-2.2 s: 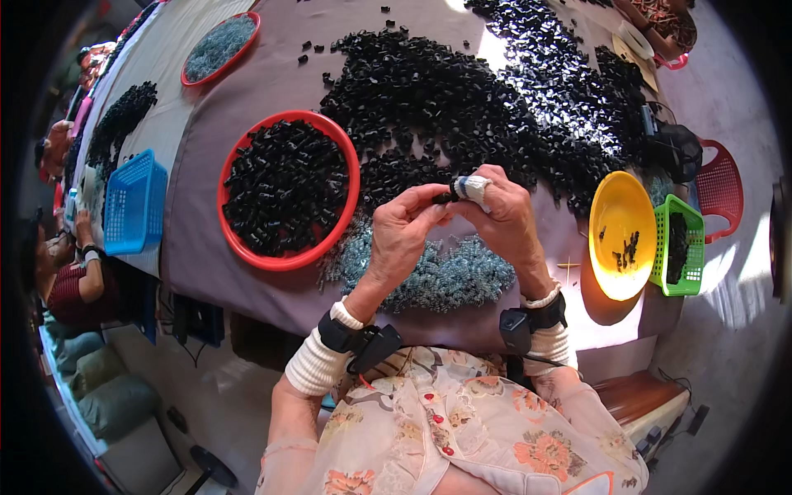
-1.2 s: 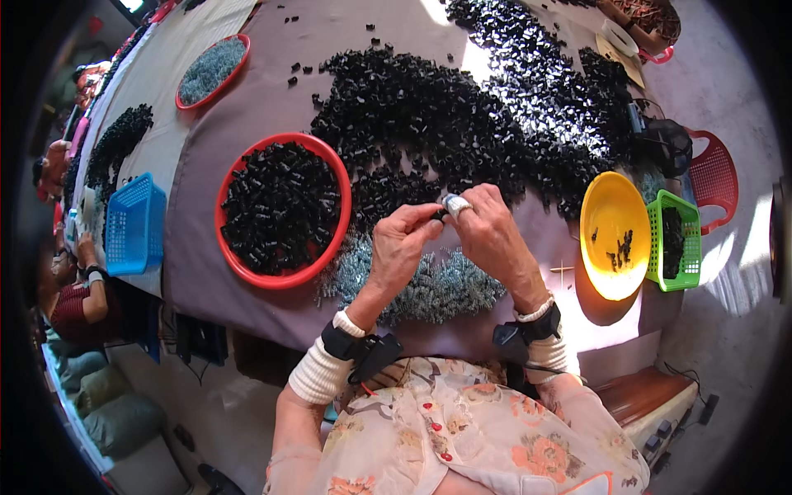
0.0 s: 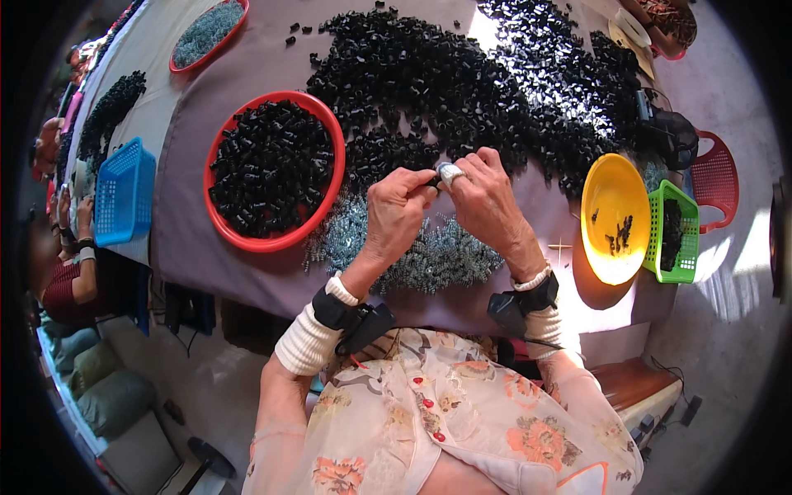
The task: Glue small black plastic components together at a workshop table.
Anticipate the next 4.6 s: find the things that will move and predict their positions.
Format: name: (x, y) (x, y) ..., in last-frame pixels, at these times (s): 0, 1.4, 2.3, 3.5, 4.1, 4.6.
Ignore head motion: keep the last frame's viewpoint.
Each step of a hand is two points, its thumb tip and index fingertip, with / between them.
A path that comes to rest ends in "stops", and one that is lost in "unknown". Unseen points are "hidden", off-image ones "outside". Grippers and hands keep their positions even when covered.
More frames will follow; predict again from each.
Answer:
small black plastic clip: hidden hidden hidden hidden (441, 181) (411, 185)
left hand: (425, 190)/(433, 174) (420, 174)/(443, 194) (274, 169)/(280, 159) (429, 195)/(438, 195) (436, 192)/(437, 180) (415, 190)/(414, 183)
right hand: (453, 185)/(452, 186) (431, 194)/(450, 188) (457, 194)/(474, 190) (464, 168)/(466, 159) (447, 185)/(441, 175) (467, 190)/(464, 176)

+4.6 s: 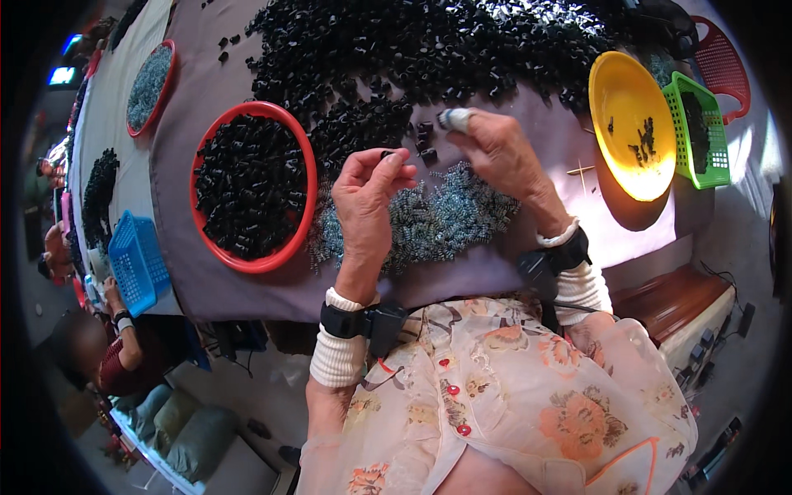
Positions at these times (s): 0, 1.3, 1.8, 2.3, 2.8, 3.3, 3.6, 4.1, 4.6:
small black plastic clip: (387, 155) (397, 156) (418, 157) (420, 162) (418, 160) (414, 154) (390, 154) (373, 151) (381, 151)
left hand: (392, 158)/(391, 150) (403, 161)/(399, 147) (420, 165)/(416, 146) (420, 172)/(424, 154) (420, 168)/(419, 150) (414, 168)/(415, 149) (395, 163)/(395, 145) (374, 156)/(373, 141) (383, 158)/(383, 142)
right hand: (452, 139)/(443, 124) (436, 161)/(443, 154) (430, 157)/(429, 145) (430, 161)/(422, 143) (425, 151)/(417, 137) (422, 154)/(415, 139) (430, 131)/(429, 116) (432, 142)/(427, 128) (432, 125)/(420, 119)

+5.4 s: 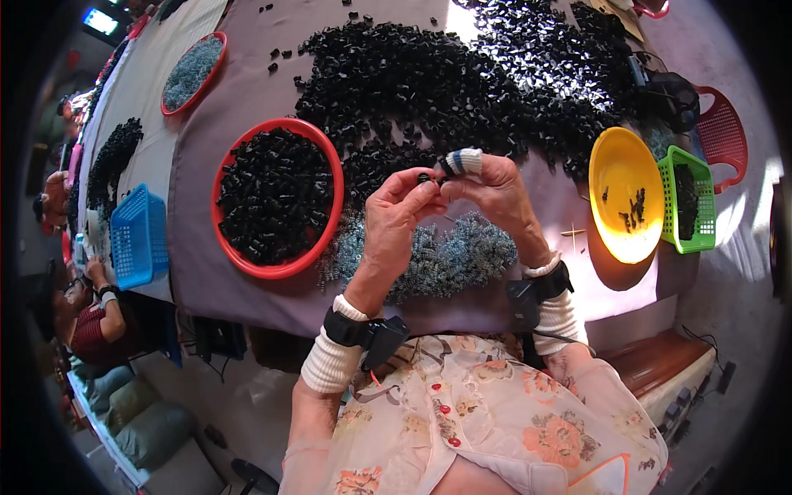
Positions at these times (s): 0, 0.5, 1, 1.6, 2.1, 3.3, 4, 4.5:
small black plastic clip: (424, 178) (422, 176) (420, 175) (423, 172) (438, 167) (443, 169) (440, 179) (440, 182)
right hand: (444, 186)/(442, 173) (445, 179)/(445, 168) (444, 188)/(446, 175) (446, 186)/(452, 182) (452, 173)/(453, 158) (456, 176)/(457, 164) (459, 186)/(458, 181) (457, 193)/(457, 187)

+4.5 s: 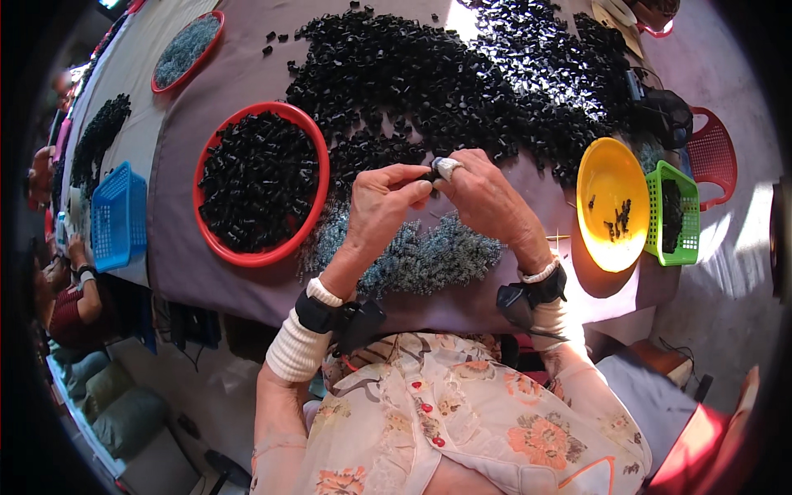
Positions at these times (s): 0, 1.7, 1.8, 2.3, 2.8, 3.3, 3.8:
small black plastic clip: (429, 177) (443, 201) (441, 199) hidden hidden hidden hidden
left hand: (424, 186)/(429, 175) (436, 196)/(445, 208) (435, 196)/(444, 207) (303, 162)/(322, 159) (375, 174)/(387, 172) (402, 178)/(411, 176) (410, 193)/(418, 191)
right hand: (445, 190)/(446, 184) (438, 210)/(456, 201) (434, 211)/(450, 196) (454, 185)/(465, 177) (449, 166)/(455, 160) (440, 190)/(446, 178) (433, 201)/(442, 189)

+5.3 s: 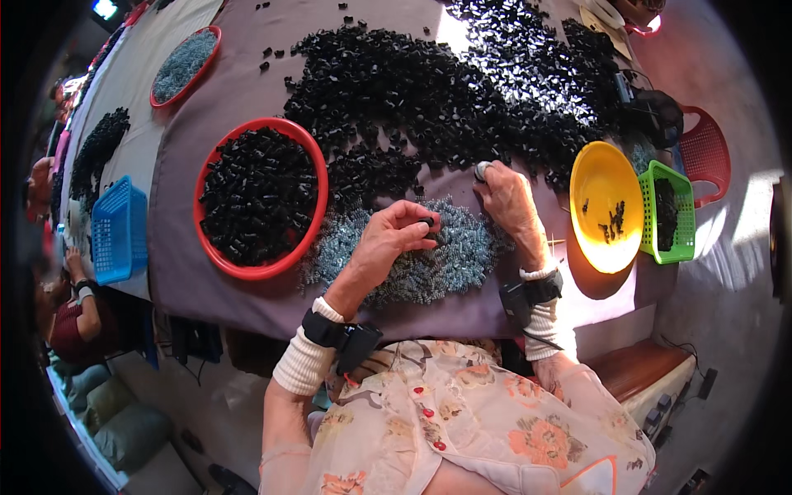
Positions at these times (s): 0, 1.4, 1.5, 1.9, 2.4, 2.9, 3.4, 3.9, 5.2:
small black plastic clip: (428, 223) (410, 193) (396, 183) (378, 173) (393, 175) (417, 171) (419, 157) (428, 156) (428, 164)
left hand: (427, 226)/(431, 218) (409, 198)/(414, 182) (397, 190)/(403, 174) (376, 179)/(381, 165) (391, 181)/(395, 166) (413, 176)/(418, 164) (416, 163)/(418, 149) (425, 165)/(426, 146) (420, 174)/(426, 154)
right hand: (478, 186)/(482, 177) (426, 181)/(428, 166) (439, 166)/(439, 152) (435, 200)/(434, 192) (427, 190)/(430, 186) (438, 187)/(438, 174) (437, 174)/(440, 162) (443, 164)/(449, 146) (447, 174)/(446, 168)

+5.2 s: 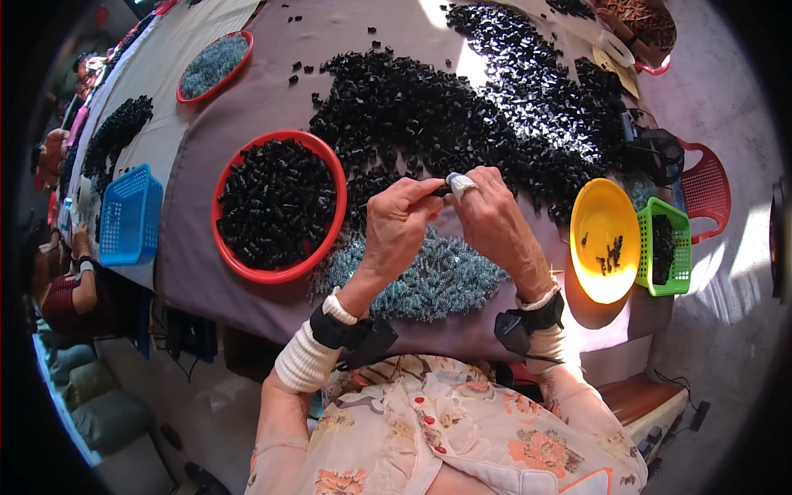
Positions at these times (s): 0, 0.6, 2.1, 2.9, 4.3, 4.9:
small black plastic clip: hidden hidden hidden hidden (437, 209) (394, 199)
left hand: (434, 200)/(441, 181) (423, 205)/(429, 190) (425, 192)/(446, 207) (421, 202)/(434, 207) (437, 215)/(439, 203) (394, 202)/(395, 193)
right hand: (458, 201)/(458, 195) (453, 205)/(449, 201) (435, 214)/(450, 196) (446, 214)/(461, 196) (443, 216)/(447, 206) (442, 220)/(439, 212)

